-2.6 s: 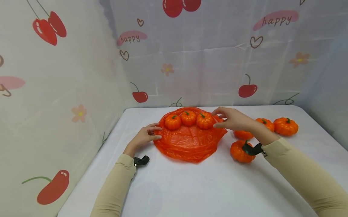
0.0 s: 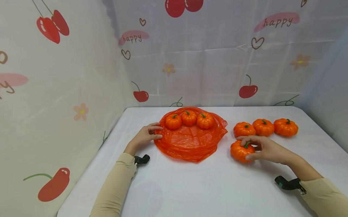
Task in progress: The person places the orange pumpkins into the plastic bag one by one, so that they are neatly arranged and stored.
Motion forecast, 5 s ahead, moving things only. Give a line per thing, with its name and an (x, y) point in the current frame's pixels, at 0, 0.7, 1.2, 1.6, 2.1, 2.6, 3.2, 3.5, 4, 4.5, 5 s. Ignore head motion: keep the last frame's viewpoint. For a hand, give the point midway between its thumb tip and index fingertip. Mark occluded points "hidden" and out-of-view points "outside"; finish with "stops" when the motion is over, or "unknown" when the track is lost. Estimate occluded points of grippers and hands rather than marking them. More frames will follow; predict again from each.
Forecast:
small orange pumpkin: (243, 152) (243, 151) (242, 144) (237, 139) (229, 135) (214, 131) (201, 128) (191, 127) (181, 127) (177, 128) (174, 133)
right hand: (245, 153) (246, 151) (245, 144) (241, 140) (231, 136) (217, 132) (201, 128) (191, 128) (180, 130) (176, 130) (174, 134)

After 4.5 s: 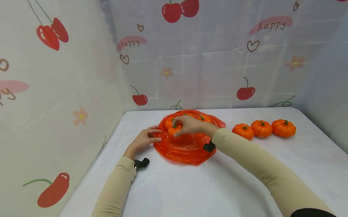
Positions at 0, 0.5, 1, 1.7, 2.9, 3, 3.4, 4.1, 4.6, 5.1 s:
right hand: (174, 132) (173, 136) (173, 133) (183, 130) (215, 124) (217, 123) (231, 117) (262, 107) (278, 109) (280, 116)

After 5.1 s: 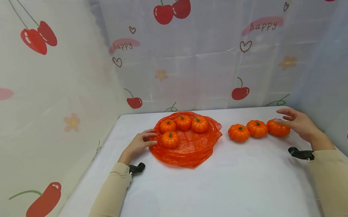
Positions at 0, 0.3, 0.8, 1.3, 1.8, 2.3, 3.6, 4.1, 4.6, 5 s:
small orange pumpkin: (278, 128) (278, 128) (278, 128) (278, 127) (279, 126) (272, 119) (215, 116) (198, 123) (188, 130) (186, 131)
right hand: (275, 115) (276, 119) (277, 123) (280, 123) (282, 122) (275, 115) (217, 113) (197, 120) (189, 129) (186, 130)

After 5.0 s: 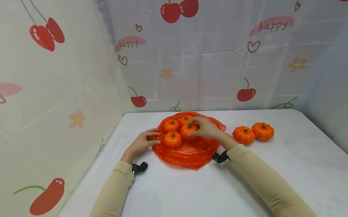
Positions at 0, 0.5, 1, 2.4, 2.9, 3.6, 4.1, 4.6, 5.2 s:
small orange pumpkin: (263, 131) (263, 131) (263, 131) (263, 131) (263, 131) (263, 132) (265, 130) (263, 120) (245, 118)
right hand: (190, 131) (189, 132) (194, 127) (244, 115) (253, 118) (262, 130) (264, 128) (263, 118) (244, 117)

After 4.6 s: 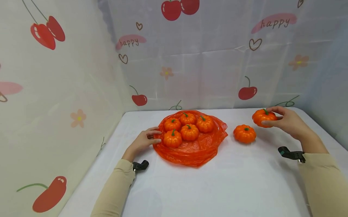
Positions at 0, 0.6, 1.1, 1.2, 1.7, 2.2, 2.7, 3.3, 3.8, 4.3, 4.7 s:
small orange pumpkin: (264, 119) (246, 117) (227, 122) (223, 124) (209, 126) (207, 132) (208, 134) stops
right hand: (265, 117) (246, 115) (227, 123) (224, 123) (210, 127) (207, 131) (209, 135) (219, 122) (231, 122) (241, 126) (244, 131)

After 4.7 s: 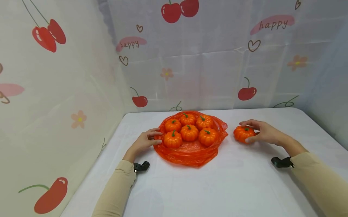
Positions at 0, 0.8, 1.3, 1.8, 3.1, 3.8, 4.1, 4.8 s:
small orange pumpkin: (244, 134) (242, 127) (235, 125) (220, 125) (191, 134) (190, 141) (190, 143) (191, 144)
right hand: (244, 133) (241, 128) (235, 126) (221, 126) (191, 138) (189, 143) (190, 145) (197, 137)

